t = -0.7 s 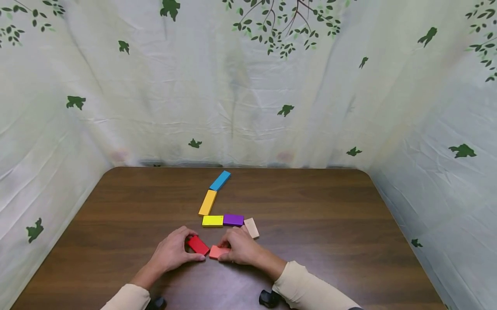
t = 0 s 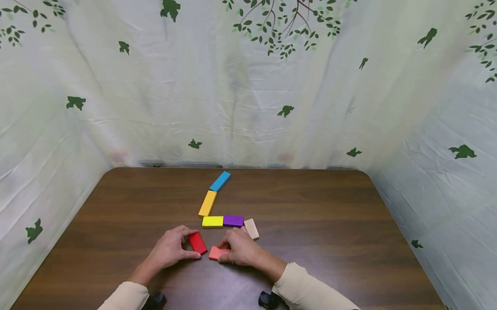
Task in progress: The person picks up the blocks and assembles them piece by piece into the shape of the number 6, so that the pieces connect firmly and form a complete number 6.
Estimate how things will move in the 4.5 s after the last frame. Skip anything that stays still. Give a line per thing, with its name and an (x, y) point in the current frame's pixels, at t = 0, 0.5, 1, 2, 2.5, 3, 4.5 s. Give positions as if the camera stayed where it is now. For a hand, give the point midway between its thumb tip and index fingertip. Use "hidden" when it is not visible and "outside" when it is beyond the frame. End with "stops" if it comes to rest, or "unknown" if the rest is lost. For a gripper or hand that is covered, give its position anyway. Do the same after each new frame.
red block: (198, 243) (196, 241) (194, 240) (194, 231) (194, 228) (195, 227) (197, 225)
left hand: (193, 244) (190, 241) (189, 240) (186, 232) (186, 228) (187, 226) (190, 221)

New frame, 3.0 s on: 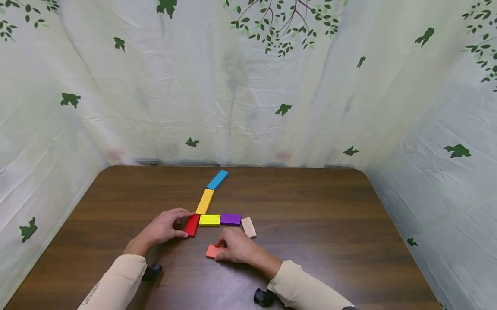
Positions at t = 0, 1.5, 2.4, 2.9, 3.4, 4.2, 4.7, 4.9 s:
left hand: (184, 225) (187, 220) (194, 216) stops

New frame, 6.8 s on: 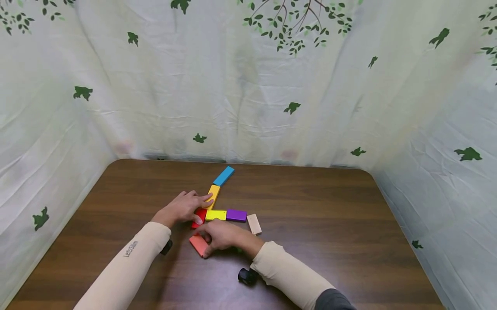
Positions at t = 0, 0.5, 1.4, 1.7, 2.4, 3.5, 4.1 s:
right hand: (191, 246) (189, 244) (188, 243) (188, 243) (195, 243) (229, 245) (234, 245)

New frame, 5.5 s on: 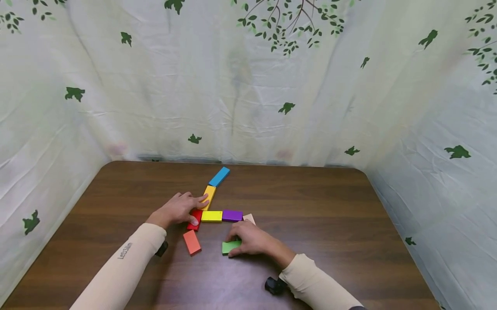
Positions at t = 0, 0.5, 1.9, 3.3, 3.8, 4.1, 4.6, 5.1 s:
green block: (232, 247) (228, 249) (210, 256) stops
right hand: (220, 250) (216, 250) (199, 257) (196, 258) (200, 253) (211, 239) (232, 224) (241, 224)

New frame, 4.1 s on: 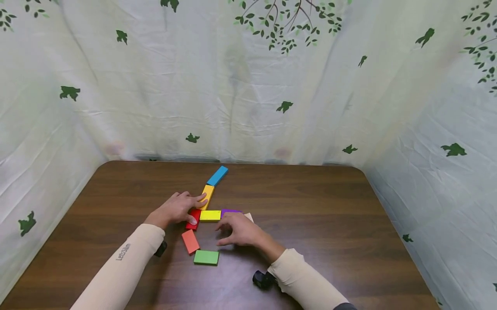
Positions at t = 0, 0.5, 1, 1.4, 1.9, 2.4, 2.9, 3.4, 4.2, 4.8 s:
plain wooden block: (248, 217) (247, 222) (248, 224) (248, 225) (246, 231) (244, 234) (240, 238) (234, 240) (229, 245) (227, 247)
right hand: (209, 239) (231, 223) (239, 223) (241, 224) (239, 231) (235, 235) (231, 238) (226, 241) (220, 247) (218, 247)

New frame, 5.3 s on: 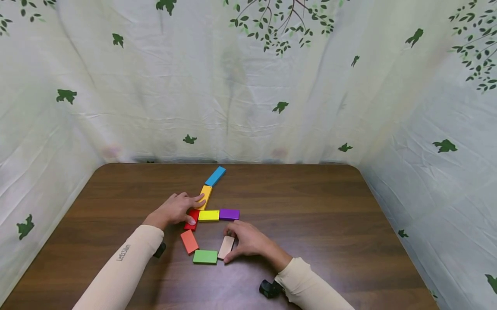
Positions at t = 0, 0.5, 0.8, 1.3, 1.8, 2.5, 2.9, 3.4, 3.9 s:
right hand: (217, 248) (224, 230) (224, 222) (220, 216) (220, 217) stops

